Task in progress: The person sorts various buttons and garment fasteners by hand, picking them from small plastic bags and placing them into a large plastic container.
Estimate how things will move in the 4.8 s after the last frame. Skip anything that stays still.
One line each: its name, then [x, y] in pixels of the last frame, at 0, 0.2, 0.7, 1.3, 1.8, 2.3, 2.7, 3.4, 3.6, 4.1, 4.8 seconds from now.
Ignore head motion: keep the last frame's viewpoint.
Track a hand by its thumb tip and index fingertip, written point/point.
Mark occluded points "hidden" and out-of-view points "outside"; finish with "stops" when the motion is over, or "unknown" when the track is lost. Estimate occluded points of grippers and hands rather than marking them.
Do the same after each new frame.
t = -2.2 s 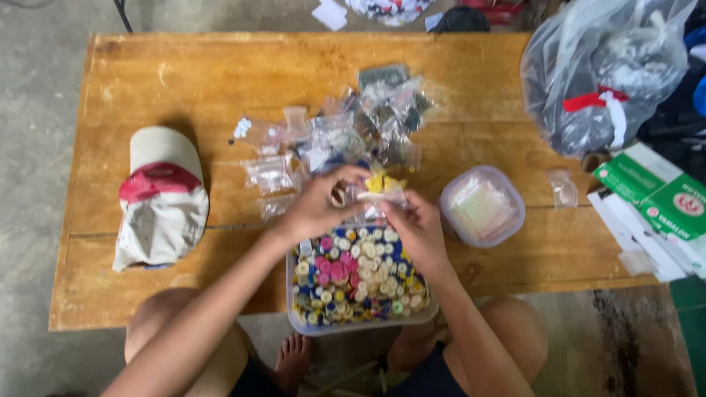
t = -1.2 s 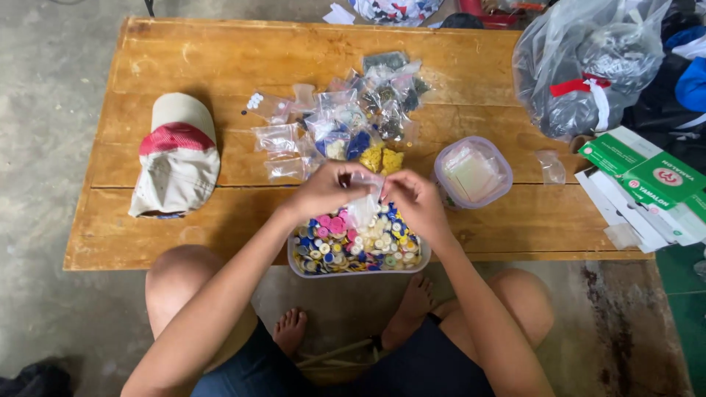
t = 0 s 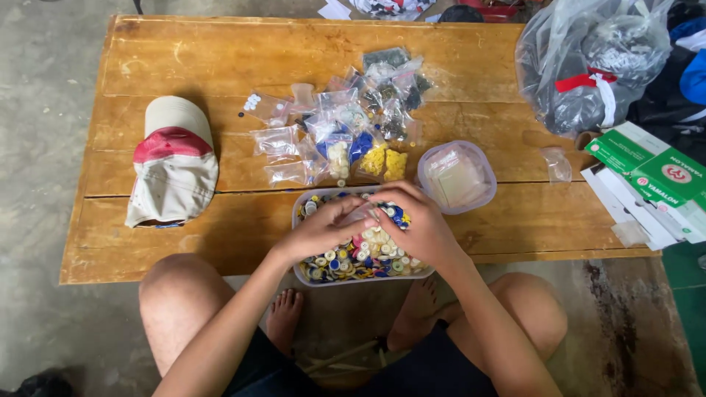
small clear zip bag: [360, 215] [360, 210] [331, 203] [345, 214] [345, 221] [345, 222] [326, 227] [337, 217] stops
handful of white buttons: hidden hidden hidden [376, 214] [372, 205] [369, 204] [370, 206] [362, 206] stops
left hand: [372, 222]/[375, 208] [377, 218]/[383, 200] [351, 201]/[350, 196] [360, 229]/[358, 201] [352, 238]/[355, 207] [348, 235]/[351, 209] [323, 254]/[328, 226] [347, 235]/[344, 198] [348, 232]/[348, 199] [350, 229]/[347, 199] [347, 213]/[351, 203]
right hand: [377, 209]/[368, 200] [383, 211]/[372, 211] [367, 210]/[366, 204] [378, 223]/[371, 209] [370, 216]/[367, 199] [366, 214]/[363, 199] [368, 214]/[364, 202] [368, 208]/[356, 196] [366, 212]/[355, 194] [361, 217]/[353, 198] [362, 212]/[352, 200]

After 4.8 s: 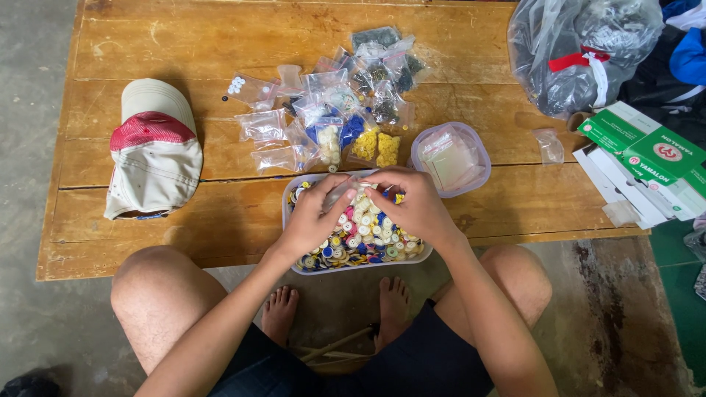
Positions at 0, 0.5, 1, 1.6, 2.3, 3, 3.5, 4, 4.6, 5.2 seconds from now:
small clear zip bag: [344, 196] [348, 210] [340, 176] [337, 184] [351, 201] [358, 205] [355, 203] [355, 203] [353, 201] [341, 181]
handful of white buttons: [365, 186] hidden hidden [377, 182] [373, 189] [378, 191] [377, 188] hidden hidden hidden
left hand: [353, 193]/[357, 183] [347, 182]/[365, 186] [348, 202]/[353, 188] [361, 206]/[341, 174] [360, 215]/[348, 187] [367, 225]/[356, 200] [365, 221]/[349, 197] [368, 219]/[351, 200] [371, 215]/[353, 197] [352, 185]/[355, 170]
right hand: [369, 191]/[359, 179] [357, 197]/[355, 198] [386, 174]/[386, 166] [376, 189]/[371, 182] [372, 189]/[364, 179] [367, 190]/[362, 181] [370, 193]/[362, 179] [363, 186]/[356, 176] [370, 198]/[357, 168] [388, 184]/[382, 158]

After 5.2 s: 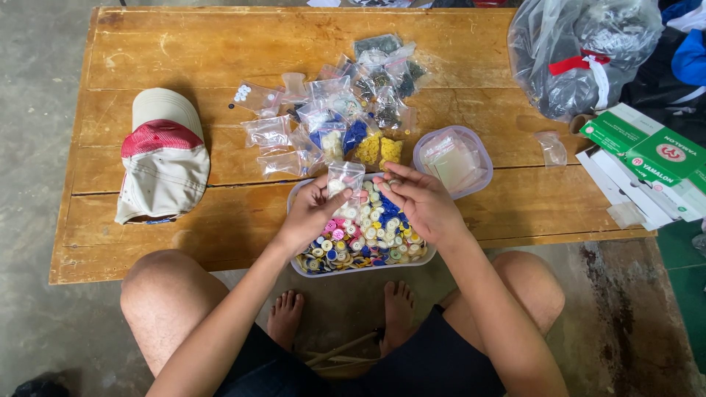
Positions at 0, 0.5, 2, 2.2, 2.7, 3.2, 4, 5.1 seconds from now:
small clear zip bag: [344, 185] [364, 205] [359, 208] [360, 208] [362, 213] [364, 199] [322, 182] [347, 197]
left hand: [355, 188]/[358, 174] [362, 210]/[372, 202] [358, 194]/[368, 188] [361, 199]/[368, 188] [359, 198]/[370, 191] [368, 219]/[375, 207] [311, 166]/[343, 188] [357, 210]/[351, 179]
right hand: [391, 188]/[385, 163] [385, 188]/[376, 161] [385, 182]/[386, 155] [378, 192]/[371, 162] [382, 203]/[357, 164] [381, 190]/[380, 184] [368, 227]/[358, 209] [380, 189]/[372, 166]

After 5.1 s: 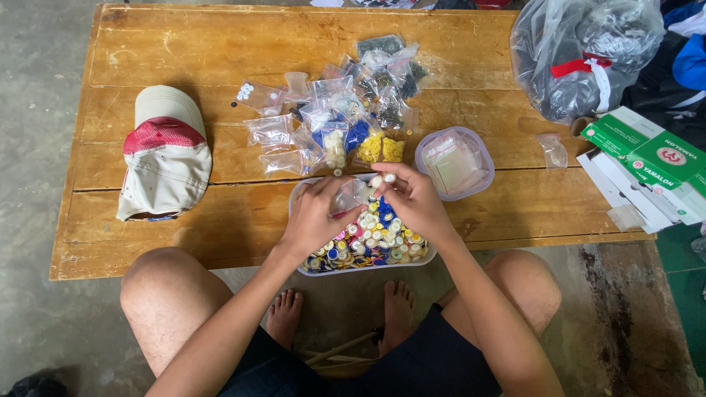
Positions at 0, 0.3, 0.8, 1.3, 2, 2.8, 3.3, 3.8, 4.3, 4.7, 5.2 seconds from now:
small clear zip bag: [350, 196] [350, 198] [346, 197] [357, 201] [326, 182] [346, 199] [357, 204] [352, 206] [328, 184] [318, 179] [335, 186]
handful of white buttons: [382, 180] [369, 189] hidden hidden hidden [382, 181] [376, 187] hidden hidden hidden [363, 196]
left hand: [360, 209]/[353, 178] [362, 209]/[356, 180] [362, 206]/[355, 182] [362, 210]/[371, 211] [311, 158]/[347, 169] [363, 209]/[361, 175] [364, 203]/[368, 179] [352, 184]/[367, 190] [337, 176]/[351, 171] [321, 170]/[335, 167] [348, 186]/[353, 179]
right hand: [382, 188]/[374, 165] [371, 194]/[358, 172] [363, 187]/[357, 174] [374, 179]/[372, 161] [372, 217]/[366, 213] [379, 184]/[382, 167] [379, 187]/[369, 178] [374, 187]/[362, 170] [372, 211]/[366, 193] [354, 215]/[348, 200] [361, 197]/[358, 181]

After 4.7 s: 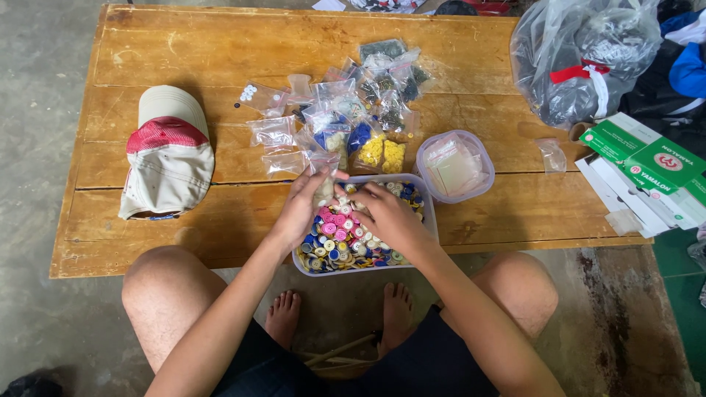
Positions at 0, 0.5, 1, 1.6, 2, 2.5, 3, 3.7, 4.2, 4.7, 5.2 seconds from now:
small clear zip bag: [322, 180] [339, 186] [343, 187] [356, 200] [354, 198] [349, 195] [352, 196] [351, 199] [358, 183] [351, 194] [330, 180]
handful of white buttons: hidden [366, 197] [385, 182] [375, 182] [366, 182] [364, 187] [362, 193] hidden hidden hidden hidden
left hand: [325, 171]/[339, 168] [351, 187]/[356, 180] [350, 184]/[362, 185] [372, 215]/[362, 183] [372, 209]/[357, 169] [367, 201]/[351, 166] [370, 208]/[358, 176] [369, 209]/[359, 176] [364, 203]/[368, 191] [366, 202]/[372, 202] [340, 180]/[345, 155]
right hand: [357, 216]/[352, 200] [364, 197]/[362, 182] [391, 177]/[374, 165] [392, 171]/[377, 159] [377, 174]/[363, 162] [376, 176]/[361, 168] [372, 181]/[357, 167] [365, 187]/[356, 154] [371, 177]/[379, 161] [362, 194]/[360, 165] [374, 216]/[372, 207]

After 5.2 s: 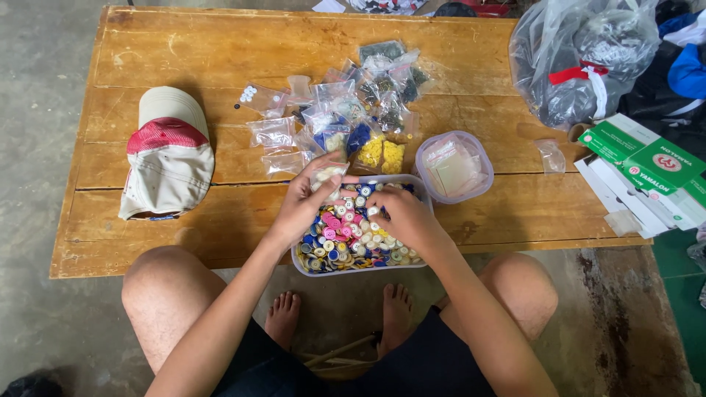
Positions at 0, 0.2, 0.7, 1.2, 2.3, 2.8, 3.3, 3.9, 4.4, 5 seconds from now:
small clear zip bag: [329, 179] [324, 179] [321, 177] [321, 181] [312, 179] [316, 183] [325, 187] [331, 192] stops
handful of white buttons: hidden [375, 201] [363, 200] [351, 198] hidden hidden hidden [364, 192] [370, 201] [369, 194]
left hand: [338, 178]/[344, 153] [334, 165]/[349, 175] [326, 178]/[335, 183] [323, 179]/[330, 184] [330, 174]/[327, 176] [333, 189]/[333, 183] [343, 191]/[341, 185] [355, 202]/[351, 194] [351, 195]/[356, 187] [344, 189]/[348, 181]
right hand: [373, 214]/[371, 205] [377, 206]/[371, 199] [358, 207]/[342, 191] [349, 205]/[343, 195] [357, 186]/[356, 196] [389, 169]/[384, 171] [370, 206]/[360, 192] [359, 193]/[360, 190] [372, 173]/[353, 187] [367, 176]/[349, 179]

